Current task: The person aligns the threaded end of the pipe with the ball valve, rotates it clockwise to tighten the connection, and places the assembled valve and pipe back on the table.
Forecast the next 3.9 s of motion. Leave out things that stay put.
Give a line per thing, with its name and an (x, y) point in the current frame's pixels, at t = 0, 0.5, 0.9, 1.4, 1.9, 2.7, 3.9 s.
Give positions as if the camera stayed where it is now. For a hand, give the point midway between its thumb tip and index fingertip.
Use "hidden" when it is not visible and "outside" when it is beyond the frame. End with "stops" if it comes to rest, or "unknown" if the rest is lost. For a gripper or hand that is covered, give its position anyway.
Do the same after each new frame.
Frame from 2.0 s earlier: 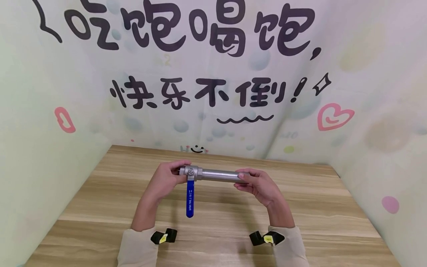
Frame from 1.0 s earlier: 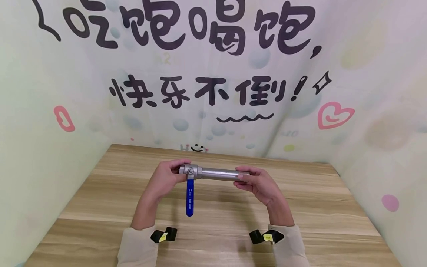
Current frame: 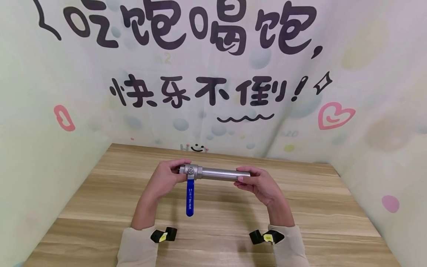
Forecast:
ball valve with blue handle: (191, 178) (191, 178) (192, 177) (192, 177) (191, 178) (192, 178) (193, 187)
silver threaded metal pipe: (226, 175) (227, 175) (227, 176) (227, 176) (227, 176) (226, 177) (222, 184)
right hand: (236, 174) (237, 174) (237, 173) (237, 174) (237, 174) (235, 179) (230, 187)

